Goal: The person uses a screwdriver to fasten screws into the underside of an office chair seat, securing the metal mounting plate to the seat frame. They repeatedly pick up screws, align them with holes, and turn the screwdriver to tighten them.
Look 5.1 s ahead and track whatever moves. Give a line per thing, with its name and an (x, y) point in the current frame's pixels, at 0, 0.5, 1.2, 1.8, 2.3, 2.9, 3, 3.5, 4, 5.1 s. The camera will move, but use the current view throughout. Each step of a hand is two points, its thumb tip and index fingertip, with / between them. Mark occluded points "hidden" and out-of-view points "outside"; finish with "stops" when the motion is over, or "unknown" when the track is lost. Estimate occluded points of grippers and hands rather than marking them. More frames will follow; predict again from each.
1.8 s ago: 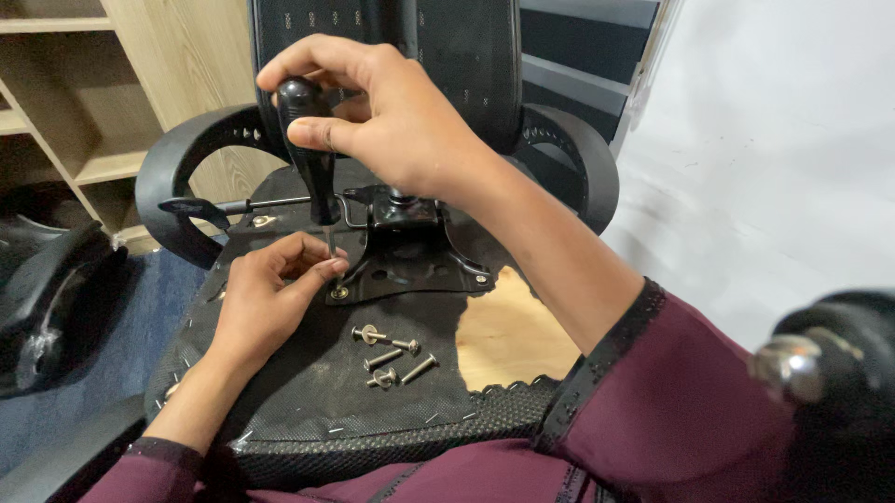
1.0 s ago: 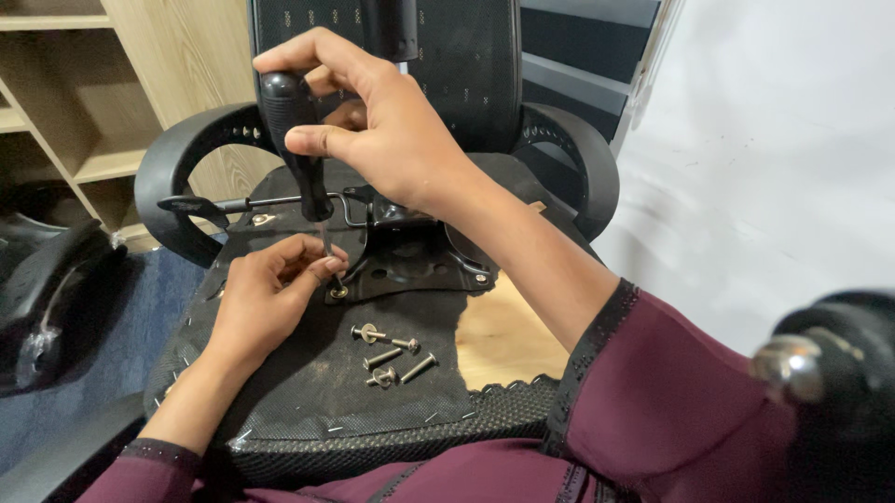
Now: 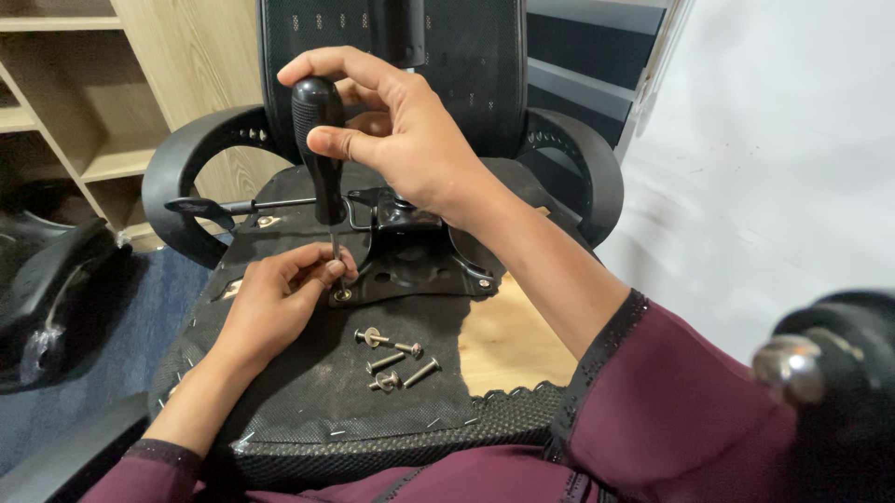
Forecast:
black-handled screwdriver: (324, 175) (356, 173) (343, 176) (338, 173) (335, 172) (330, 171) (329, 168) (332, 172) (334, 172) (470, 190)
left hand: (339, 267)/(347, 267) (340, 263)/(351, 259) (339, 266)/(351, 265) (337, 265)/(350, 260) (335, 261)/(352, 258) (338, 267)/(347, 262) (337, 267)/(347, 264) (334, 267)/(345, 262) (336, 265)/(347, 253) (355, 282)/(347, 268)
right hand: (306, 148)/(287, 83) (325, 132)/(363, 80) (304, 134)/(285, 68) (304, 132)/(317, 71) (307, 149)/(327, 81) (313, 136)/(290, 59) (312, 139)/(288, 64) (301, 137)/(315, 61) (316, 146)/(312, 79) (511, 111)/(506, 129)

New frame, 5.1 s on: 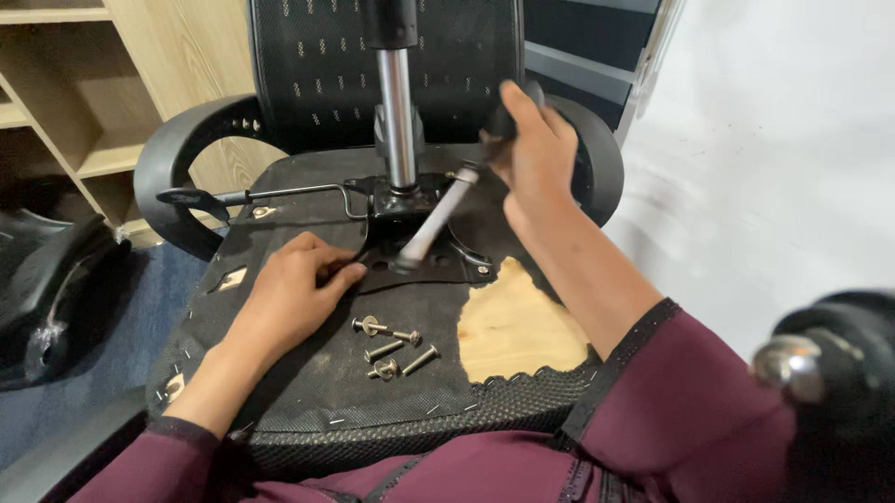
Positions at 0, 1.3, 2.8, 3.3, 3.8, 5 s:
black-handled screwdriver: (468, 173) (524, 269) (544, 268) (543, 271) (545, 264) (545, 262)
long silver screw: (482, 270) (482, 270) (490, 270) (492, 269) (496, 254) (438, 314)
short silver screw: (407, 335) (407, 335) (407, 335) (407, 335) (407, 335) (428, 330)
left hand: (355, 270)/(347, 256) (365, 251)/(351, 256) (486, 277)/(485, 267) (486, 273)/(481, 268) (489, 238)/(480, 236) (417, 356)/(410, 321)
right hand: (508, 90)/(504, 109) (475, 214)/(479, 226) (514, 206)/(512, 213) (513, 207)/(513, 216) (536, 192)/(528, 202) (533, 192)/(529, 201)

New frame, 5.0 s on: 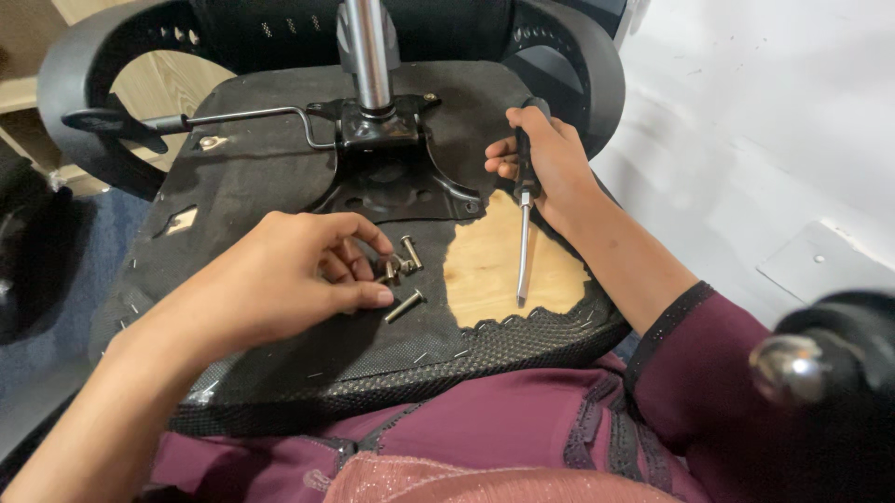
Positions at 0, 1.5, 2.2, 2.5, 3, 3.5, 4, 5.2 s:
black-handled screwdriver: (527, 193) (514, 200) (512, 201) (511, 200) (513, 201) (535, 173) (529, 175) (526, 171)
short silver screw: (397, 265) (465, 193) (467, 195) (464, 197) (462, 196) (466, 196) (464, 197) (407, 218)
left hand: (389, 298)/(380, 260) (464, 187)/(460, 181) (461, 189)/(456, 181) (460, 190)/(452, 184) (470, 199)/(448, 174) (461, 204)/(455, 193) (467, 205)/(459, 196) (396, 246)/(399, 244)
right hand: (516, 110)/(510, 124) (491, 128)/(492, 141) (489, 128)/(493, 140) (488, 129)/(492, 138) (490, 120)/(489, 135) (589, 78)/(558, 105) stops

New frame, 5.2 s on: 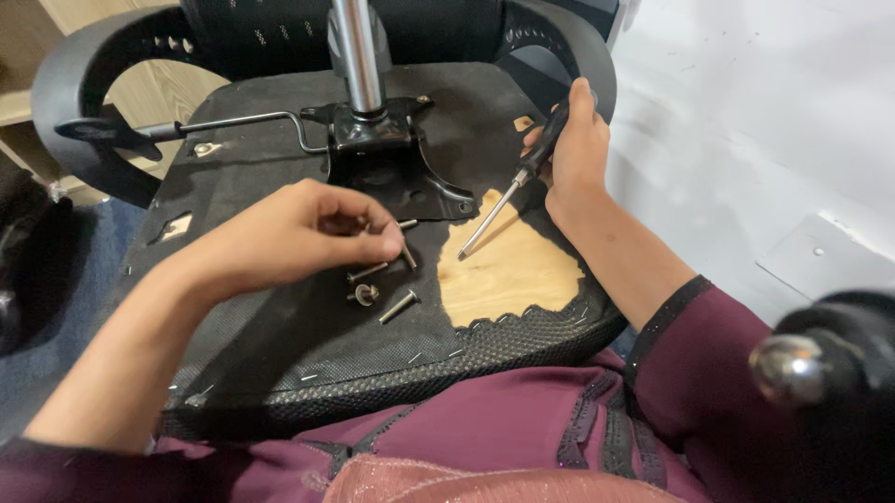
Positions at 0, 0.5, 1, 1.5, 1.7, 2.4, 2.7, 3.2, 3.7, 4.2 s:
black-handled screwdriver: (524, 173) (525, 174) (522, 175) (520, 176) (520, 174) (522, 176) (520, 177) (522, 176) (533, 142) (496, 68)
silver screw with washer: hidden (385, 246) (387, 247) (395, 249) (418, 189) (467, 197) (462, 199) stops
left hand: (394, 251)/(397, 249) (390, 303)/(393, 284) (381, 252)/(394, 243) (395, 238)/(388, 239) (420, 181)/(421, 187) (463, 191)/(465, 180) (460, 188)/(459, 180) (457, 202)/(462, 195) (439, 204)/(450, 187) (443, 200)/(452, 184)
right hand: (585, 80)/(553, 112) (582, 80)/(552, 113) (578, 81)/(550, 116) (578, 82)/(548, 116) (577, 81)/(549, 116) (579, 83)/(549, 116) (575, 83)/(548, 116) (573, 83)/(542, 118) (600, 32)/(575, 59) outside

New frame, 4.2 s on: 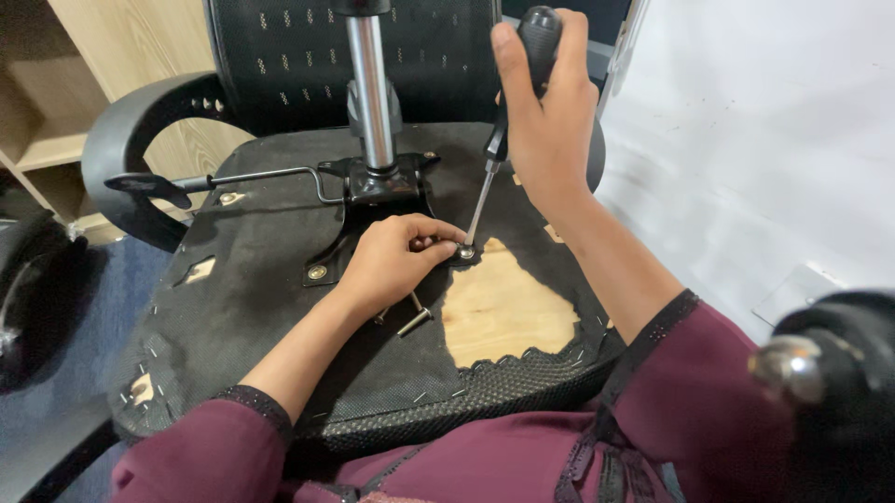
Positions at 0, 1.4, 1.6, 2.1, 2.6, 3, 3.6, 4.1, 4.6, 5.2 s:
black-handled screwdriver: (501, 140) (467, 131) (469, 134) (474, 138) (471, 141) (466, 141) (471, 137) (455, 142) (455, 142) (441, 145)
left hand: (452, 250)/(460, 236) (474, 238)/(472, 222) (472, 230)/(467, 219) (470, 229)/(477, 219) (471, 237)/(472, 226) (470, 234)/(478, 223) (467, 233)/(470, 226) (471, 235)/(467, 230) (461, 233)/(464, 228) (471, 236)/(463, 233)
right hand: (502, 33)/(529, 33) (469, 143)/(448, 141) (470, 150)/(451, 152) (481, 173)/(469, 151) (468, 182)/(451, 176) (465, 191)/(448, 174) (471, 185)/(446, 178) (463, 195)/(460, 192) (464, 193)/(451, 186) (458, 198)/(443, 196)

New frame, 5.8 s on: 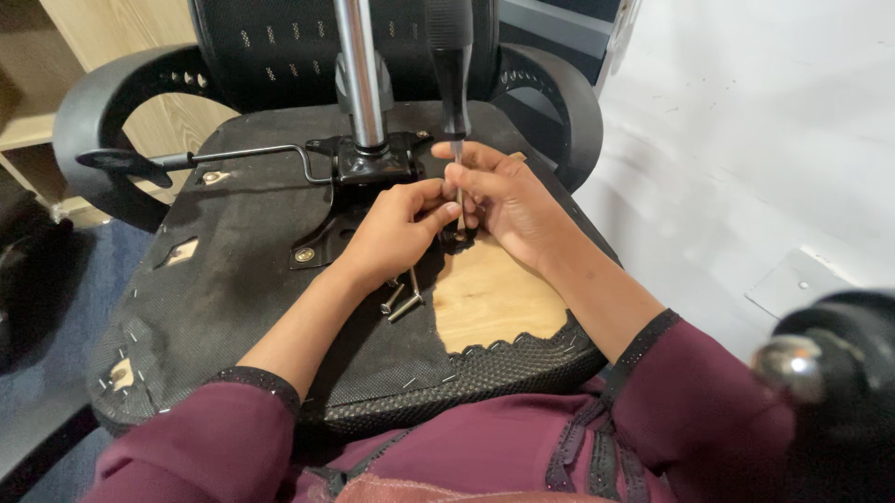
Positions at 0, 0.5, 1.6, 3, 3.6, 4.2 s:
black-handled screwdriver: (456, 117) (474, 120) (497, 130) (501, 130) (498, 133) (494, 124)
silver screw with washer: (390, 300) (390, 300) (390, 300) (391, 282) (389, 279) (401, 241)
left hand: (454, 209)/(458, 206) (464, 216)/(461, 205) (403, 185)/(410, 185) (384, 299)/(386, 284) (382, 290)/(393, 273) (395, 245)/(410, 240)
right hand: (455, 171)/(445, 162) (454, 175)/(462, 172) (488, 141)/(475, 153) (492, 139)/(482, 156) (491, 143)/(481, 159) (483, 142)/(474, 161)

